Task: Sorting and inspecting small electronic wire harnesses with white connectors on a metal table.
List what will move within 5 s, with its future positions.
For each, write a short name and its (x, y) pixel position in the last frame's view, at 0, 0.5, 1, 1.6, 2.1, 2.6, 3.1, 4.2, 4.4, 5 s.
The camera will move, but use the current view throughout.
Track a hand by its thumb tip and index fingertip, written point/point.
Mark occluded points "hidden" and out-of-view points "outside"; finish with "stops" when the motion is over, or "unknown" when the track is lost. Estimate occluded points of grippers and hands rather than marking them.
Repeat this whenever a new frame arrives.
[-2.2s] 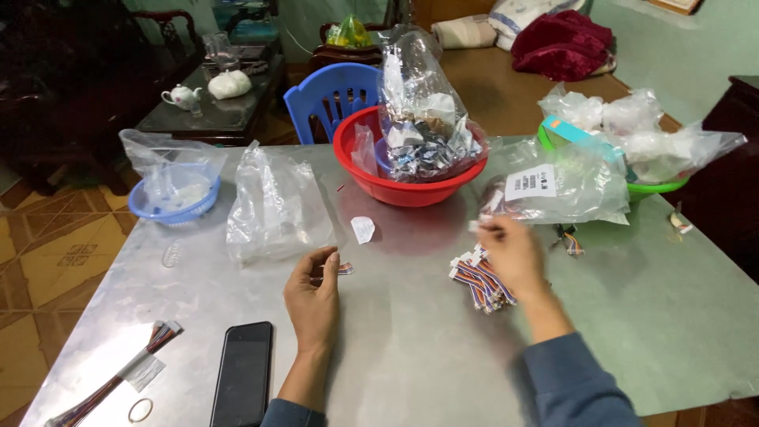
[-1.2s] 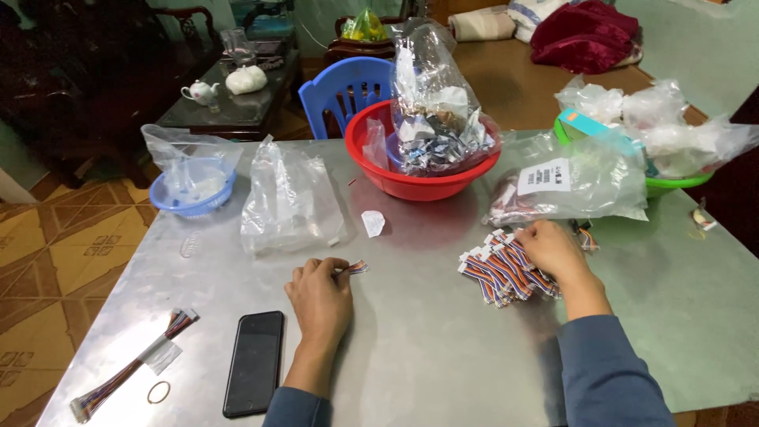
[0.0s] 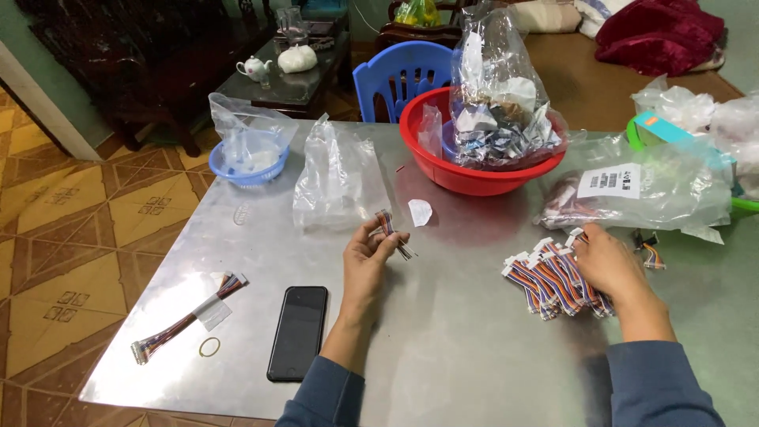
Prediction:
small bundle of multicolored wire harnesses: (394, 236) (374, 234) (364, 244) (448, 279) (419, 277) stops
short multicolored wire harness: hidden hidden hidden hidden hidden (386, 248) hidden (344, 228) (346, 225) (364, 221)
clear plastic bag: (339, 178) (339, 178) (339, 178) (339, 178) (339, 178) (339, 178) (339, 178) (339, 178) (323, 163) (325, 163)
left hand: (396, 234)/(386, 216) (372, 231)/(365, 215) (369, 238)/(354, 219) (454, 283)/(459, 262) (399, 256)/(413, 239) (370, 232)/(363, 215) (446, 258)/(449, 256) (347, 242)/(344, 230) (349, 240)/(346, 229) (365, 233)/(354, 223)
right hand: (580, 242)/(586, 241) (580, 231)/(575, 251) (479, 244)/(473, 236) (564, 228)/(547, 226) (553, 227)/(541, 224) (434, 253)/(430, 246) (426, 254)/(412, 249) (374, 217)/(366, 199) (371, 204)/(361, 192) (396, 244)/(385, 236)

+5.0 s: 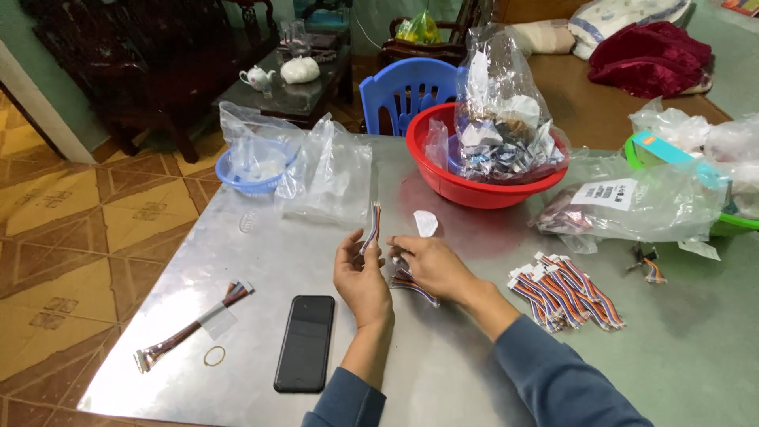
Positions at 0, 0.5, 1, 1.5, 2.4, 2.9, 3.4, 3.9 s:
short multicolored wire harness: (371, 231) (451, 240) (447, 242) (447, 242) (444, 264) (439, 277) (447, 259) (442, 252)
left hand: (372, 244)/(361, 233) (444, 260)/(439, 250) (444, 261)/(445, 259) (447, 263)/(451, 264) (445, 252)/(442, 242) (440, 255)/(438, 254) (465, 273)/(453, 263) (455, 265)/(449, 264)
right hand: (402, 255)/(392, 247) (438, 246)/(443, 256) (435, 254)/(437, 252) (437, 254)/(443, 259) (432, 257)/(441, 265) (424, 276)/(433, 277) (432, 255)/(440, 261) (556, 245)/(557, 247)

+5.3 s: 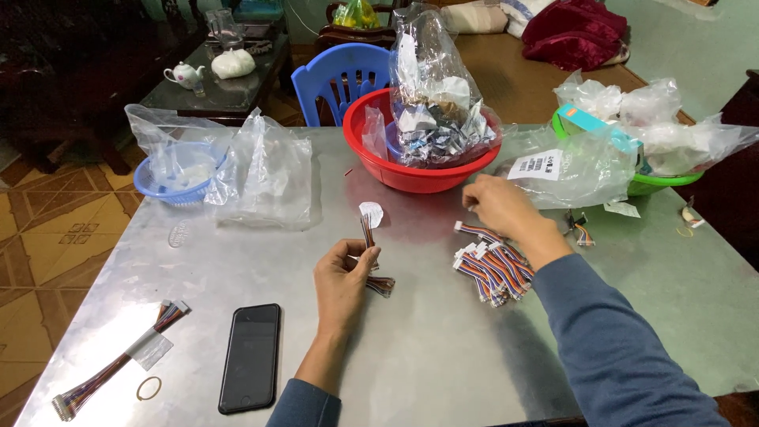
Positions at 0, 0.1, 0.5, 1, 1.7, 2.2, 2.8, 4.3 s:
short multicolored wire harness: (368, 237) (365, 238) (352, 234) (331, 227) (335, 228) stops
left hand: (383, 249)/(380, 249) (378, 248)/(375, 249) (360, 242)/(359, 242) (330, 238)/(334, 237) (338, 239)/(341, 238) stops
right hand: (473, 210)/(470, 208) (466, 207)/(461, 207) (440, 192)/(437, 199) (370, 240)/(359, 236) (517, 215)/(512, 214) (524, 246)/(522, 234) (527, 223)/(518, 226) (509, 220)/(506, 221)

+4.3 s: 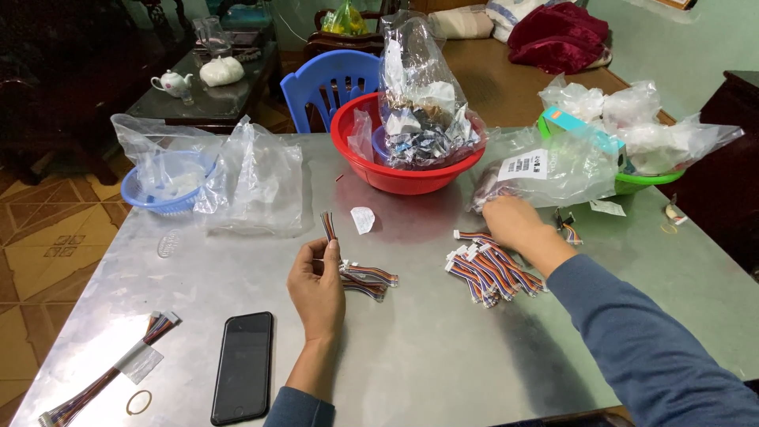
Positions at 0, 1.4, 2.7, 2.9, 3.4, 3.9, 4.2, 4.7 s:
short multicolored wire harness: (330, 232) (321, 233) (368, 236) (373, 241) (372, 272) (376, 275) (379, 277) (356, 257)
left hand: (332, 244)/(336, 245) (321, 243)/(324, 243) (379, 253)/(383, 255) (382, 260)/(385, 263) (365, 247)/(366, 246) (366, 251)/(370, 251) (374, 257)/(372, 257) (352, 245)/(354, 251)
right hand: (499, 221)/(497, 223) (348, 262)/(337, 256) (361, 251)/(360, 243) (365, 243)/(367, 239) (355, 261)/(363, 265) (362, 271)/(368, 272) (367, 275)/(372, 276) (354, 256)/(353, 255)

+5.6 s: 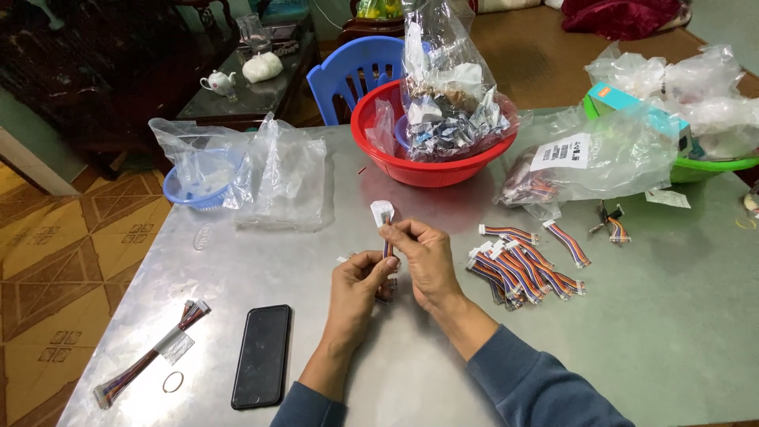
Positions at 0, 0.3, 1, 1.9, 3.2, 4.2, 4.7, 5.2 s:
short multicolored wire harness: (388, 241) (385, 250) (370, 238) (381, 238) (401, 231) (390, 242) stops
left hand: (397, 260)/(396, 260) (381, 265)/(383, 267) (376, 256)/(376, 255) (379, 256)/(383, 255) (364, 278)/(366, 270) (362, 252)/(362, 240) (361, 248)/(361, 237) (369, 253)/(370, 246)
right hand: (381, 226)/(384, 234) (379, 236)/(378, 239) (375, 249)/(379, 245) (372, 250)/(377, 245) (387, 234)/(390, 232) (382, 248)/(386, 245) (375, 254)/(379, 250) (374, 254)/(378, 248)

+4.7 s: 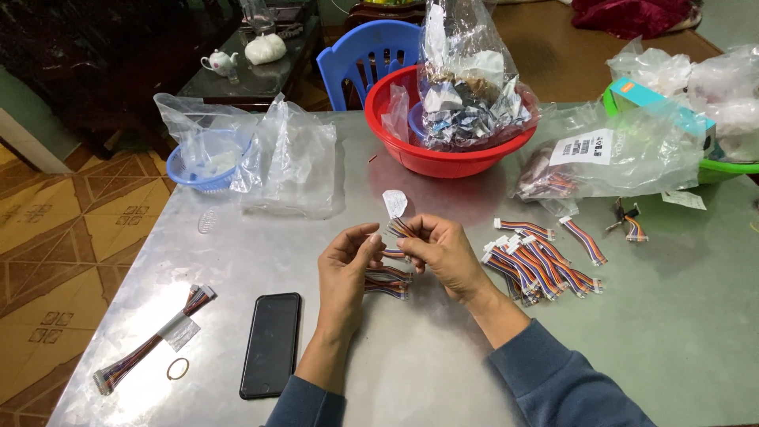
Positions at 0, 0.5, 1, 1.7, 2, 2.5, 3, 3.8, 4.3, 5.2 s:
left hand: (378, 236)/(377, 226) (387, 242)/(387, 235) (377, 239)/(375, 225) (384, 244)/(381, 221) (383, 244)/(382, 222) (382, 244)/(381, 222) (383, 245)/(380, 225) (380, 238)/(381, 235) (386, 248)/(383, 229) (389, 249)/(386, 224)

